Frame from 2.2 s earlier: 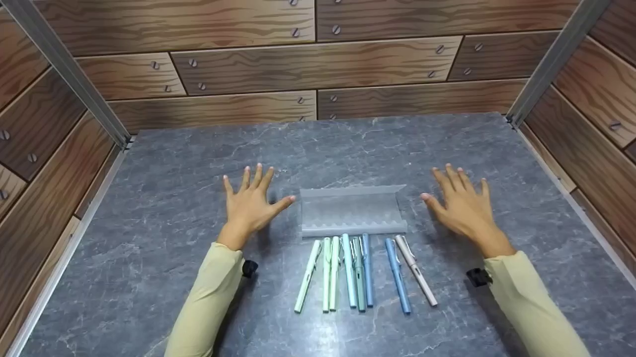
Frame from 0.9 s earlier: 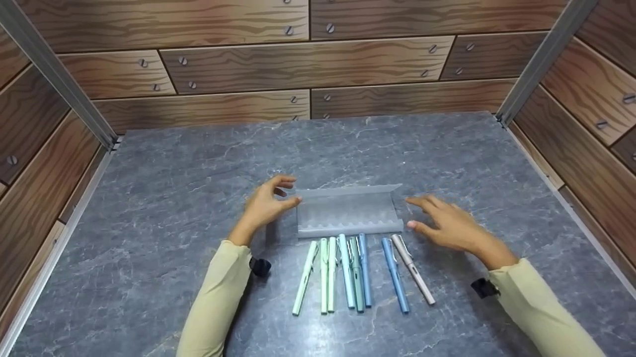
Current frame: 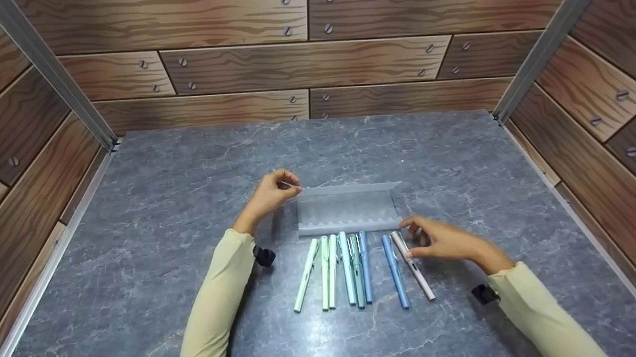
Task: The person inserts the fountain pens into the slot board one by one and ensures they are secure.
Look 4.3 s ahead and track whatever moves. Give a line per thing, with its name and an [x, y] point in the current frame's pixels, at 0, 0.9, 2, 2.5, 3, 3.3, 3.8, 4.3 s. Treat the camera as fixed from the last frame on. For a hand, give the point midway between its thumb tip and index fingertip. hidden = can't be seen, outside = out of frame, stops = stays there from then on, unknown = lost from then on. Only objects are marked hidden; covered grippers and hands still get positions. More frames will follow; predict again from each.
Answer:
pale pink fountain pen: [413, 266] [413, 266] [413, 266] [413, 266] [417, 262] [418, 255] [419, 232] [418, 211]
right hand: [409, 243] [403, 246] [400, 250] [401, 250] [405, 244] [407, 236] [414, 214] [419, 193]

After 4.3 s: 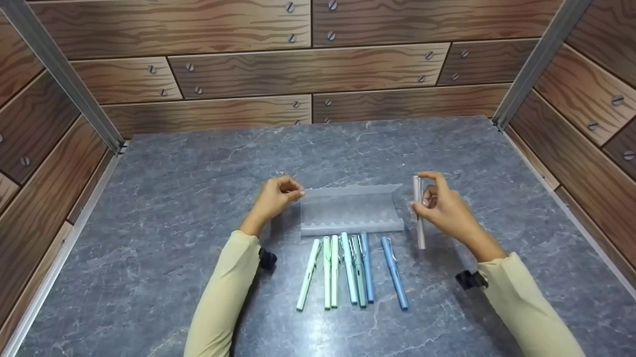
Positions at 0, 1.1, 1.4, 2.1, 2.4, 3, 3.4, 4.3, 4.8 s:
pale pink fountain pen: [418, 212] [402, 189] [400, 189] [397, 193] stops
right hand: [420, 194] [409, 174] [407, 174] [402, 180] [400, 184] [400, 185] [404, 188] [397, 216] [393, 237]

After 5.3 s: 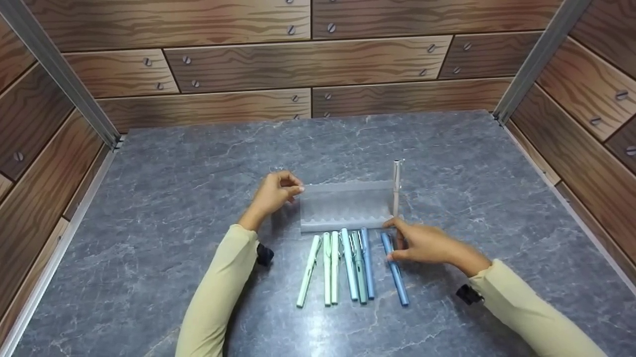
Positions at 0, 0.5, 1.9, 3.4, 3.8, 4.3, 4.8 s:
blue fountain pen: [395, 269] [395, 268] [400, 269] [409, 222] [406, 208] [404, 194] [399, 187]
right hand: [391, 246] [391, 248] [390, 248] [405, 200] [404, 188] [407, 175] [404, 168]

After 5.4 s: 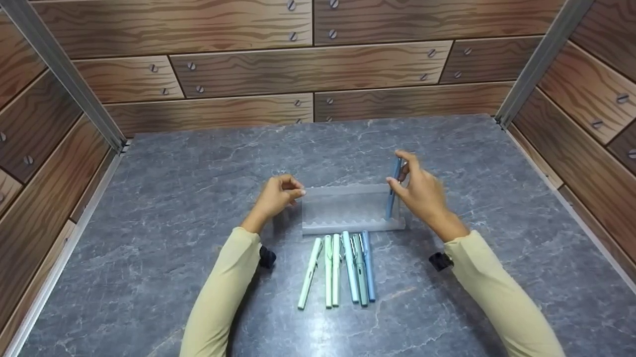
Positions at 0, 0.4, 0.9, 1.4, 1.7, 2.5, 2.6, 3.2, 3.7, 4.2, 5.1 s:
right hand: [399, 171] [397, 173] [394, 175] [393, 176] [392, 177] [391, 182] [391, 182] [390, 181] [389, 182] [386, 191] [378, 214]

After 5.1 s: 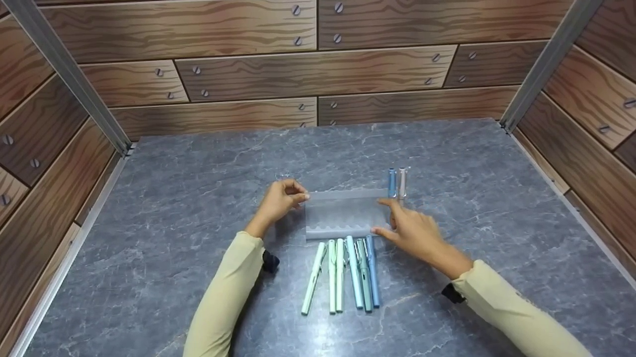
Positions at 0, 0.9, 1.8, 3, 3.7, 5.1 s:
blue fountain pen: [373, 271] [373, 271] [374, 271] [385, 273] [387, 269] [390, 246]
right hand: [383, 219] [375, 245] [374, 254] [377, 256] [380, 252] [389, 229]

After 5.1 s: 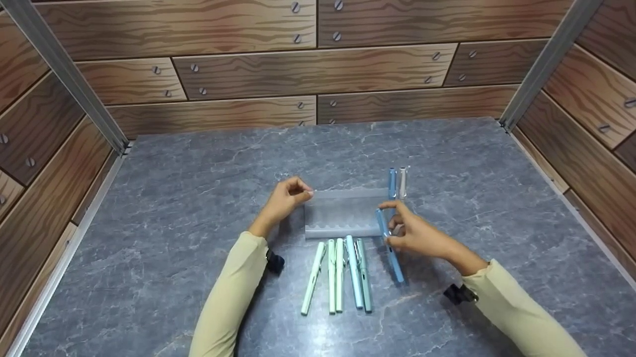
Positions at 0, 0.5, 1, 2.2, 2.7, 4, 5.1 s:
blue fountain pen: [390, 246] [391, 229] [392, 212] [387, 196] [386, 195] [383, 199] [381, 200]
right hand: [389, 228] [394, 210] [396, 197] [395, 182] [394, 184] [391, 191] [388, 192]

